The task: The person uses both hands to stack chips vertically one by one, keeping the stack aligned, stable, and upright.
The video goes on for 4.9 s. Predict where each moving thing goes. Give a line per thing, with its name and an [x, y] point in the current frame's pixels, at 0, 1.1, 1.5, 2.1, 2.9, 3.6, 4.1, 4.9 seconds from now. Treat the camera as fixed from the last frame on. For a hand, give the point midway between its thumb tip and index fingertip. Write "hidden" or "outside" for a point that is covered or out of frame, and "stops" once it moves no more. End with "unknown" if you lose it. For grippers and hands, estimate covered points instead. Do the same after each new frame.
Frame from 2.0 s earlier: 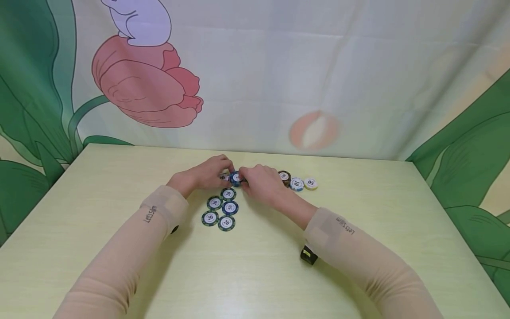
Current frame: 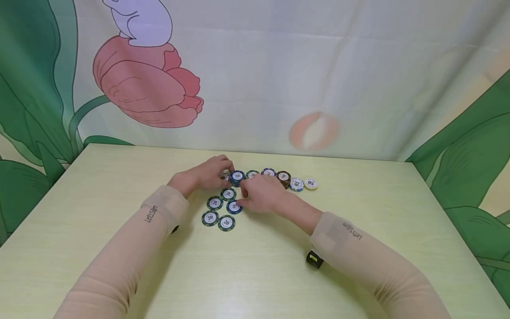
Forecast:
blue poker chip: [234, 206] [243, 202] [243, 202] [244, 196] [242, 182] [239, 179] stops
right hand: [238, 196] [241, 200] [243, 200] [242, 195] [241, 183] [239, 180] stops

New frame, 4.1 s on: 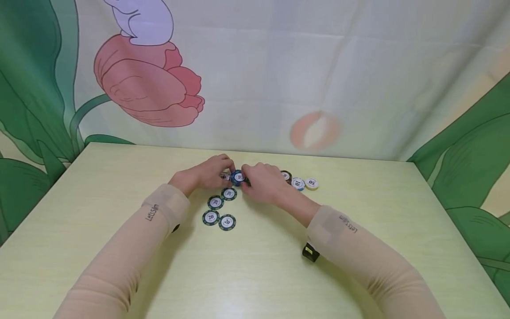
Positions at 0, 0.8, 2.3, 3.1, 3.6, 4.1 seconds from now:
left hand: [230, 177] [230, 177] [231, 175] [224, 174] [227, 206] [229, 214]
right hand: [241, 180] [240, 177] [252, 176] [250, 178] [252, 179] [254, 181]

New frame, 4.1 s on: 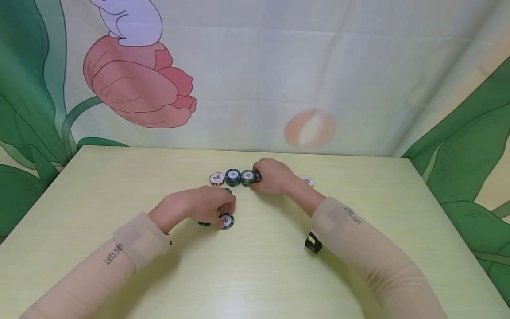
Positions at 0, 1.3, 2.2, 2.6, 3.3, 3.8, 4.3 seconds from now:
green poker chip: [226, 221] [233, 214] [238, 182] [242, 178] [246, 177] stops
left hand: [224, 214] [228, 209] [233, 181] [237, 178] [242, 175] stops

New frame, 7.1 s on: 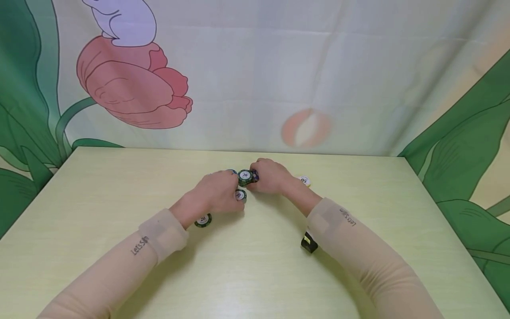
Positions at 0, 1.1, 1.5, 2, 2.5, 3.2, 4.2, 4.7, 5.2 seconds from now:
green poker chip: [240, 195] [244, 177] stops
green poker chip: [208, 204] [208, 204] [208, 204] [208, 204] [208, 204] hidden [224, 198] [227, 197] [228, 198]
left hand: [232, 195] [238, 177] [238, 177] [239, 176] [238, 174] [217, 191] [223, 203] [224, 201] [224, 199]

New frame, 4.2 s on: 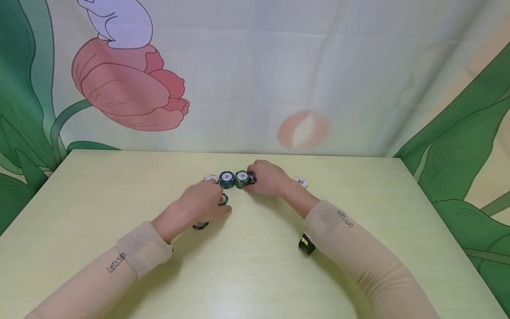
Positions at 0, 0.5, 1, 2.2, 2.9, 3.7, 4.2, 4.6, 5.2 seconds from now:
green poker chip: [222, 199] [224, 199] [226, 200] [236, 184] [239, 178] [241, 176] stops
left hand: [220, 205] [221, 203] [221, 200] [231, 184] [233, 178] [233, 177] [234, 176] [216, 190] [201, 210]

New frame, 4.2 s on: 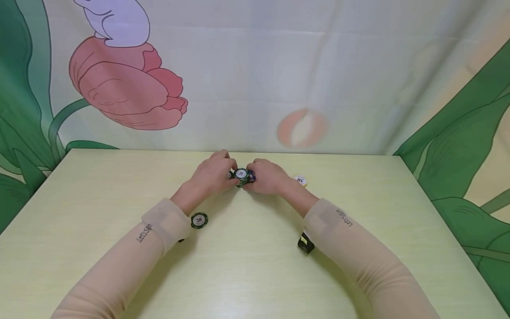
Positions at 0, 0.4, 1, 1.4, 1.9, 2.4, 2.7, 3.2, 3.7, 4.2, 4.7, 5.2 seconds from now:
green poker chip: [199, 220] [199, 220] [199, 220] [201, 217] [214, 205] [221, 201] [222, 201] [223, 201] [230, 200] [236, 186] [238, 177] [238, 175]
left hand: [233, 175] [216, 189] [201, 209] [203, 206] [213, 199] [219, 196] [219, 200] [217, 200] [223, 199] [229, 183] [231, 177] [233, 174]

